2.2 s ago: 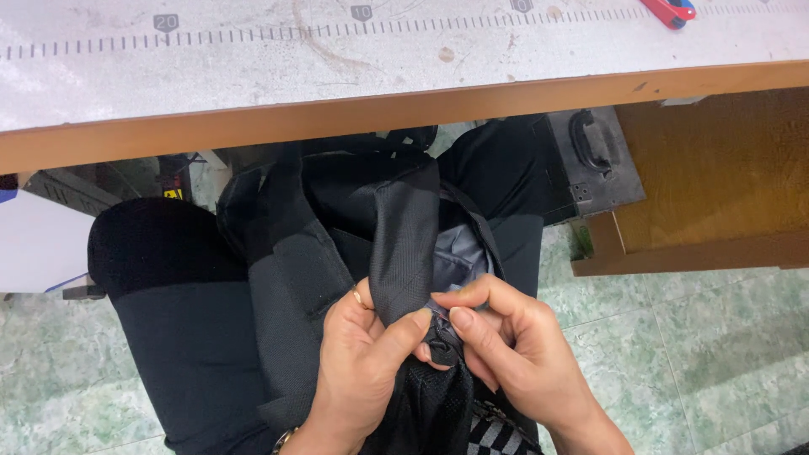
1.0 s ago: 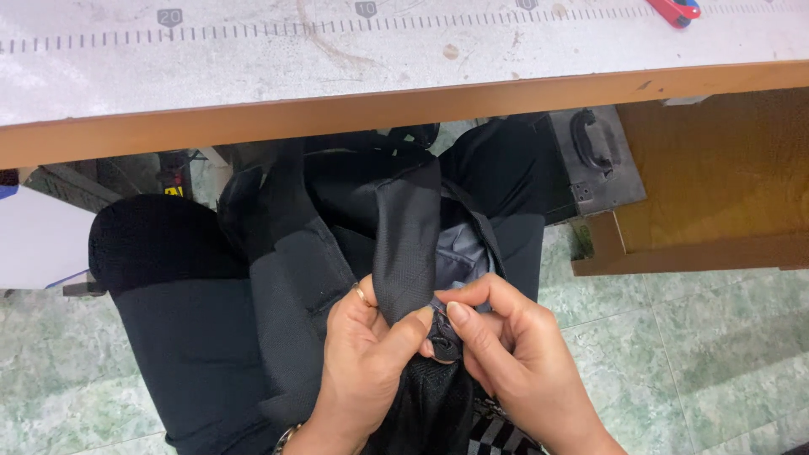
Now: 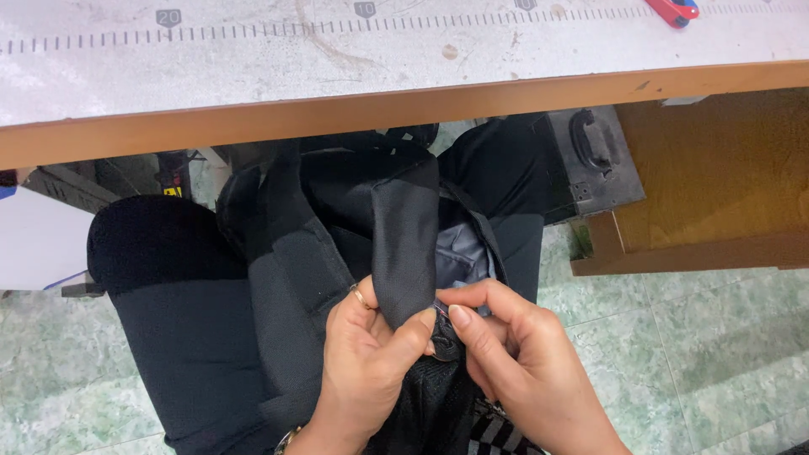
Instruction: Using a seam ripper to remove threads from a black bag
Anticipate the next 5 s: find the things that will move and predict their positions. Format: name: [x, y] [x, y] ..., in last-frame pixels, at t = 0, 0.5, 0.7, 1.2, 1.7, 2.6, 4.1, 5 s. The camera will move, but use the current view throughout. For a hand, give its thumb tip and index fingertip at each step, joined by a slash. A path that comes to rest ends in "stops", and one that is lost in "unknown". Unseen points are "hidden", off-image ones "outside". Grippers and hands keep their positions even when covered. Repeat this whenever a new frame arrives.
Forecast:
blue-handled seam ripper: hidden hidden [518, 332] [510, 373] [506, 374] [491, 357] stops
left hand: [432, 315]/[424, 311] [421, 305]/[414, 301] [420, 305]/[412, 292] [427, 309]/[422, 300] [427, 325]/[419, 302] [420, 319]/[412, 297] [423, 321]/[420, 301] [419, 319]/[413, 291]
right hand: [457, 317]/[435, 310] [469, 299]/[438, 304] [467, 302]/[451, 304] [465, 330]/[444, 297] [459, 324]/[437, 296] [465, 328]/[430, 291] stops

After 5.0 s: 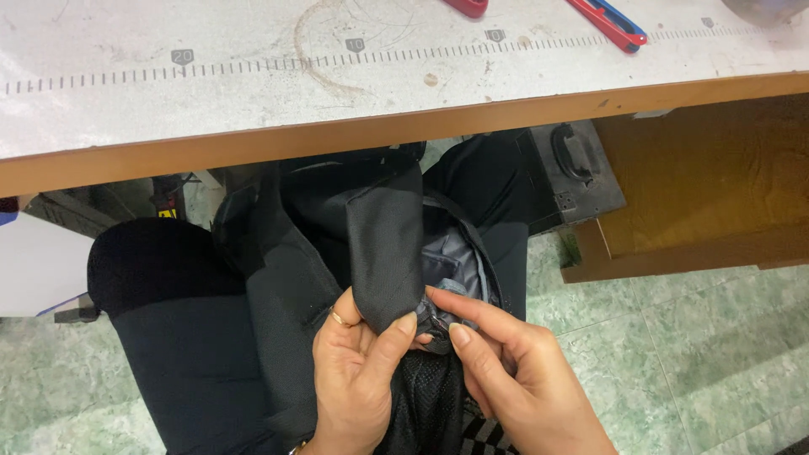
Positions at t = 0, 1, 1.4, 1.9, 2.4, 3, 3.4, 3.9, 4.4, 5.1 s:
blue-handled seam ripper: [482, 358] [483, 354] [491, 369] [493, 362] [495, 355] [491, 353] [492, 351] [490, 342] [490, 342] [483, 342]
right hand: [456, 331]/[425, 291] [453, 331]/[421, 299] [447, 331]/[421, 299] [451, 327]/[427, 292] [451, 326]/[425, 304] [446, 327]/[426, 303] [442, 333]/[421, 304] [442, 334]/[424, 308] [446, 334]/[425, 311] [444, 326]/[420, 315]

